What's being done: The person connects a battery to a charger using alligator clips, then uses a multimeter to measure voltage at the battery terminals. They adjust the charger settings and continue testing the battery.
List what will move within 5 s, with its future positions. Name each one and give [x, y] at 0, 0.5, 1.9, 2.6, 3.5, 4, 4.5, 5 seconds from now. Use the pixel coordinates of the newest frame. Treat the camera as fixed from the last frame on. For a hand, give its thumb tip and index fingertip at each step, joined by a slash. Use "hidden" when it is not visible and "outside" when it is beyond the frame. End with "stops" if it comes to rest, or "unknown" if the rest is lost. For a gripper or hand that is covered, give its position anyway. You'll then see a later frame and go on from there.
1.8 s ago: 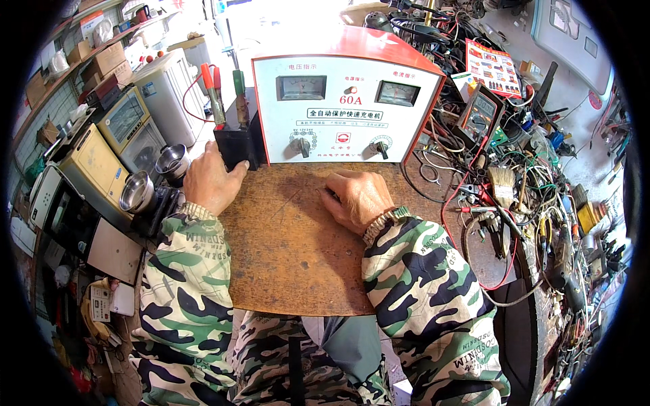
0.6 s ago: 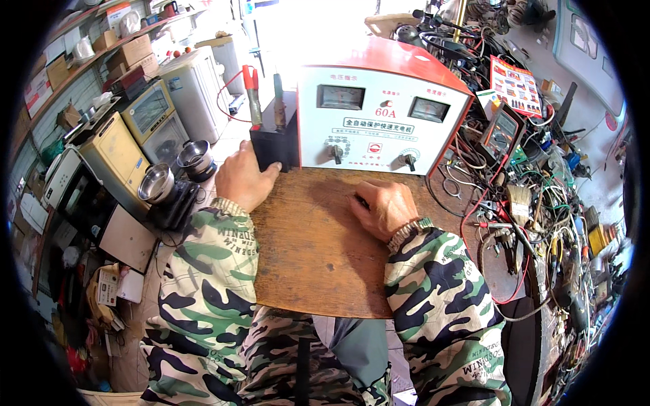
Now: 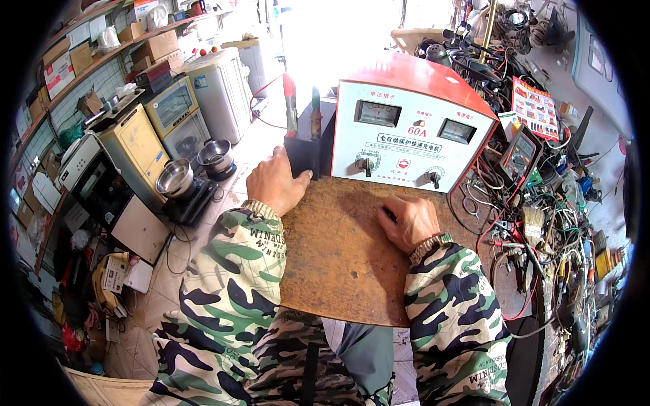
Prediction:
black lead-acid battery: [308, 148] [308, 148] [308, 148] [308, 148] [304, 149] [304, 241] [345, 233] [348, 230]
red alligator clamp: [290, 103] [290, 103] [290, 103] [290, 103] [284, 111] [269, 205] [347, 219] [359, 212]
left hand: [305, 175]/[281, 161] [304, 175]/[281, 160] [303, 174]/[279, 159] [307, 173]/[282, 157] [317, 174]/[278, 165] [329, 276]/[282, 257] [352, 293]/[339, 267] [347, 266]/[333, 254]
right hand: [383, 212]/[389, 211] [380, 211]/[387, 210] [381, 212]/[388, 212] [380, 211]/[386, 210] [382, 209]/[389, 209] [384, 203]/[392, 204] [386, 203]/[395, 203] [389, 201]/[394, 196]

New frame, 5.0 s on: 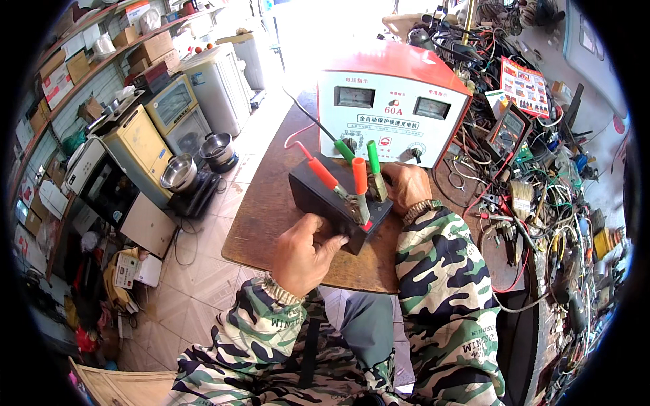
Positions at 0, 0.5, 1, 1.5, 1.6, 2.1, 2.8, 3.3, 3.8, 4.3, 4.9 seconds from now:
red alligator clamp: [346, 187] [336, 190] [337, 187] [320, 171] [278, 159] [277, 149] [287, 153] [294, 157] hidden hidden hidden
red multimeter probe: [497, 217] [497, 217] [497, 217] [497, 217] [497, 217] [497, 217] [497, 217] [497, 217] [494, 206] [434, 268] [311, 225]
black multimeter probe: hidden hidden hidden hidden hidden hidden hidden hidden [496, 205] [443, 275] [483, 262]
left hand: [338, 237]/[325, 226] [316, 192]/[307, 186] [362, 165]/[333, 175] [324, 142]/[312, 159] [283, 127]/[284, 146] [298, 149]/[290, 152] [293, 158]/[289, 155] [290, 144]/[283, 145] [286, 171]/[284, 166] [415, 276]/[418, 261] [304, 212]/[309, 209]
right hand: [377, 178]/[382, 174] [386, 150]/[384, 168] [377, 156]/[378, 168] [376, 160]/[378, 166] [378, 160]/[381, 166] [388, 162]/[393, 165] [384, 167]/[388, 165] [513, 224]/[516, 216] [514, 216]/[514, 207] [435, 272]/[437, 259] [493, 226]/[485, 219]

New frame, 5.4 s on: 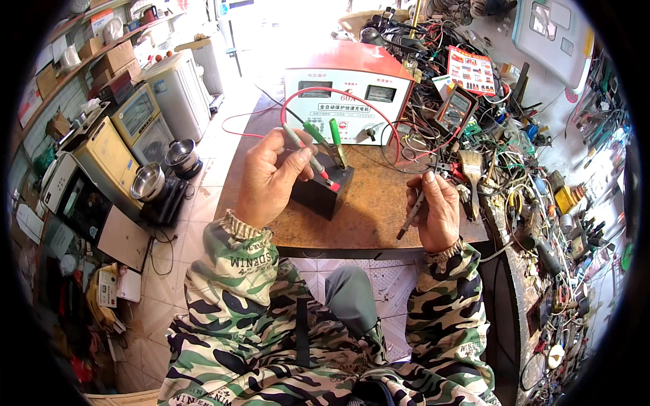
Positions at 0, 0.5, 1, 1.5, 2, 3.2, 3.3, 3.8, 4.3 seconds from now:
red multimeter probe: [308, 155] [312, 159] [308, 157] [283, 172] [277, 177] [271, 175] stops
black multimeter probe: [412, 214] [403, 180] [388, 161] [382, 175] [377, 186] stops
left hand: [308, 150]/[309, 142] [318, 155]/[318, 153] [321, 161]/[317, 164] [311, 173]/[312, 176] [303, 172]/[302, 178] [301, 171]/[298, 175] stops
right hand: [431, 171]/[411, 185] [413, 175]/[416, 172] [401, 155]/[388, 156] [386, 173]/[380, 173] [366, 180]/[364, 175] [364, 182]/[363, 173] stops

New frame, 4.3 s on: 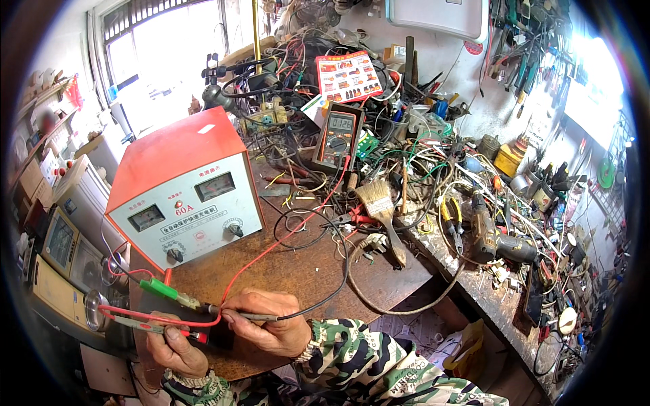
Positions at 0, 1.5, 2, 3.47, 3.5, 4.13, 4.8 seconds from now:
red multimeter probe: [154, 328] [155, 328] [156, 329] [160, 344] [164, 340] [159, 334] [159, 334]
black multimeter probe: [245, 315] [245, 316] [246, 316] [228, 286] [239, 282] stops
left hand: [168, 325]/[171, 320] [169, 325]/[172, 320] [169, 324]/[172, 319] [177, 338]/[181, 332] [177, 336]/[180, 330] [174, 328]/[179, 326] [174, 328]/[179, 324]
right hand: [231, 318]/[224, 306] [232, 318]/[223, 305] [232, 317]/[224, 306] [207, 298]/[203, 297] stops

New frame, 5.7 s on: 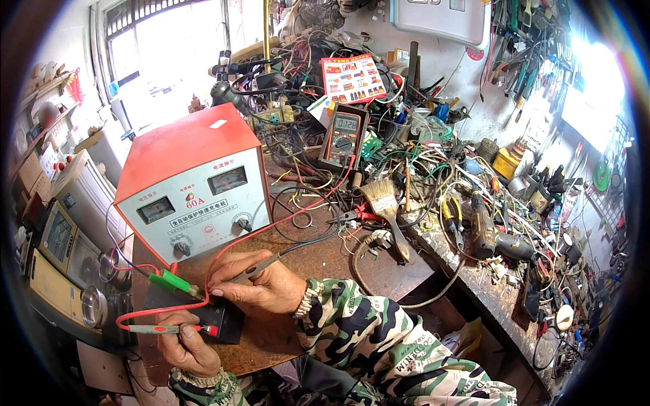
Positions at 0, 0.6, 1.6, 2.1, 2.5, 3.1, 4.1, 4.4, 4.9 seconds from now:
red alligator clamp: [174, 268] [174, 268] [174, 268] hidden hidden hidden [150, 284] [146, 307] [143, 315]
red multimeter probe: [169, 329] [168, 330] [186, 325] [179, 292] [253, 249] [285, 238] [298, 221] [293, 222] [287, 222]
black multimeter probe: [251, 270] [250, 271] [255, 272] [261, 256] [306, 213] [310, 208] [313, 202] [308, 203] [301, 201]
left hand: [183, 323]/[189, 319] [185, 323]/[190, 319] [201, 317]/[200, 317] [194, 302]/[194, 302] [261, 266]/[250, 275] [276, 289]/[255, 282] [135, 276]/[143, 273] [125, 313]/[132, 284] [126, 315]/[133, 295]
right hand: [219, 294]/[214, 291] [220, 294]/[215, 291] [229, 291]/[222, 282] [244, 278]/[243, 284] [289, 226]/[270, 227] [313, 189]/[305, 206] [303, 193]/[307, 206] [296, 198]/[300, 210] [290, 198]/[294, 205]

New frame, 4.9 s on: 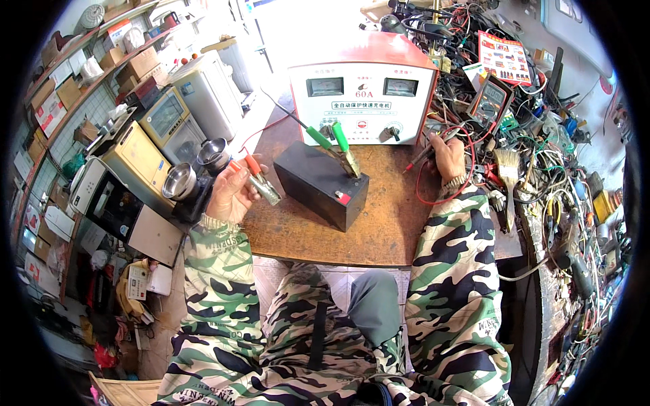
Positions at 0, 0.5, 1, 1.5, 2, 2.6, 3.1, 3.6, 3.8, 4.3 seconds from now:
red alligator clamp: [257, 179] [301, 161] [320, 157] [332, 162] [314, 168] [321, 163] stops
red multimeter probe: [421, 155] [422, 156] [416, 154] [415, 156] [406, 158] [413, 160] [434, 170] [430, 174] [430, 179] [480, 171]
black multimeter probe: [441, 142] [445, 139] [439, 138] [439, 138] [428, 139] [434, 144] [456, 172] [449, 181] [443, 185] hidden
left hand: [243, 170]/[256, 157] [287, 134]/[292, 140] [323, 139]/[314, 137] [340, 144]/[327, 142] [297, 160]/[278, 149] [270, 205]/[265, 204] [281, 200]/[275, 200] [279, 202]/[274, 198] [280, 201]/[275, 198] [278, 207]/[273, 204]
right hand: [433, 135]/[433, 144] [435, 134]/[434, 147] [430, 131]/[428, 147] [429, 132]/[428, 144] [415, 133]/[415, 145] [421, 136]/[421, 149] [469, 169]/[471, 175] [477, 180]/[478, 172] [452, 182]/[442, 160] [495, 169]/[494, 157]

